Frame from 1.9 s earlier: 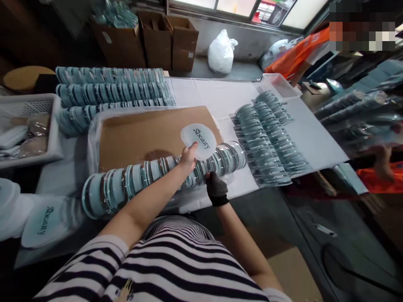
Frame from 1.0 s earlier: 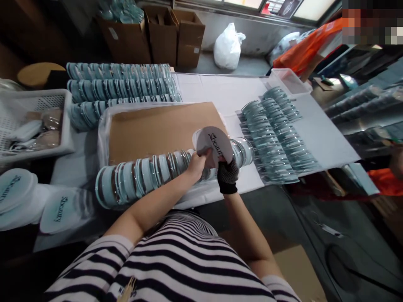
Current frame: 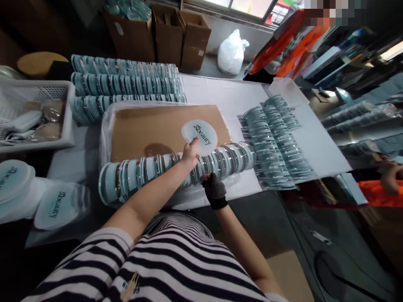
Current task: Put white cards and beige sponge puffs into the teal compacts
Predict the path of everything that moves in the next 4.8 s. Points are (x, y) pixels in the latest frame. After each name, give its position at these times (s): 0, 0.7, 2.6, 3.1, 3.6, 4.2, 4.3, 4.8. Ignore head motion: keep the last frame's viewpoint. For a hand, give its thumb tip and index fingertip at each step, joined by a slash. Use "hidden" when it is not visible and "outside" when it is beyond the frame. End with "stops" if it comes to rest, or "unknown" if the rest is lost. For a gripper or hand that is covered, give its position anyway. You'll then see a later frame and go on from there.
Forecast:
stack of white printed cards: (200, 137) (203, 138) (181, 139) (172, 149) (166, 141) (163, 142) (163, 142) (157, 143)
white printed card: hidden hidden hidden (181, 157) (181, 192) hidden hidden hidden
left hand: (198, 137)/(198, 136) (203, 138)/(201, 139) (180, 138)/(179, 138) (180, 158)/(181, 158) (159, 139)/(162, 139) (158, 140)/(161, 140) (158, 141)/(160, 141) (164, 147)/(165, 146)

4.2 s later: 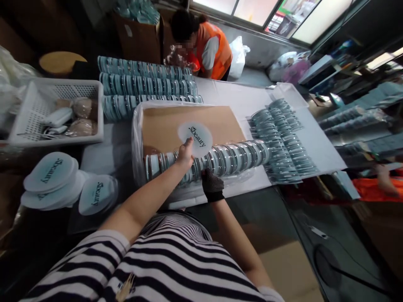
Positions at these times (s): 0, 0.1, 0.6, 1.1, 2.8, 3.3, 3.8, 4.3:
stack of white printed cards: (196, 138) (196, 138) (192, 138) (182, 139) (175, 134) (164, 137) stops
white printed card: hidden hidden (205, 142) (223, 175) hidden hidden hidden hidden
white printed card: hidden hidden hidden hidden (200, 167) (178, 178) hidden hidden
left hand: (192, 136)/(193, 136) (192, 137)/(193, 137) (200, 142)/(198, 142) (179, 137)/(179, 137) (170, 136)/(173, 138) (158, 134)/(161, 132) (156, 134)/(158, 131) (159, 135)/(163, 137)
right hand: (203, 172)/(202, 174) (201, 174)/(199, 175) (209, 156)/(218, 143) (230, 183)/(233, 183) (203, 177)/(208, 170) (180, 180)/(183, 180) (177, 178)/(179, 178) (178, 170)/(178, 173)

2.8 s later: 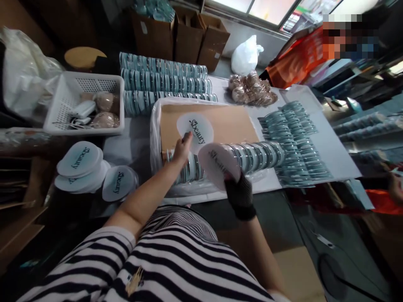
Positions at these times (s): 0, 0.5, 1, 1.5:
stack of white printed cards: (196, 131) (185, 133) (183, 132) (187, 132)
white printed card: (219, 164) (195, 174) hidden hidden
left hand: (192, 132)/(193, 135) (180, 130)/(181, 129) (178, 129)/(179, 127) (182, 131)/(184, 134)
right hand: (223, 173)/(226, 168) (197, 176)/(199, 176) (195, 174)/(195, 174) (197, 166)/(195, 169)

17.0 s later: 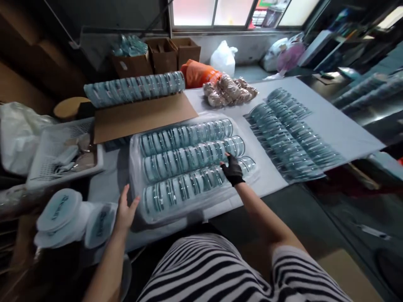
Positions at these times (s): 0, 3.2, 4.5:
row of teal compacts: (198, 184) (213, 190) (216, 188)
left hand: (133, 197)/(124, 187) (149, 208)/(148, 208) (149, 198)/(152, 192)

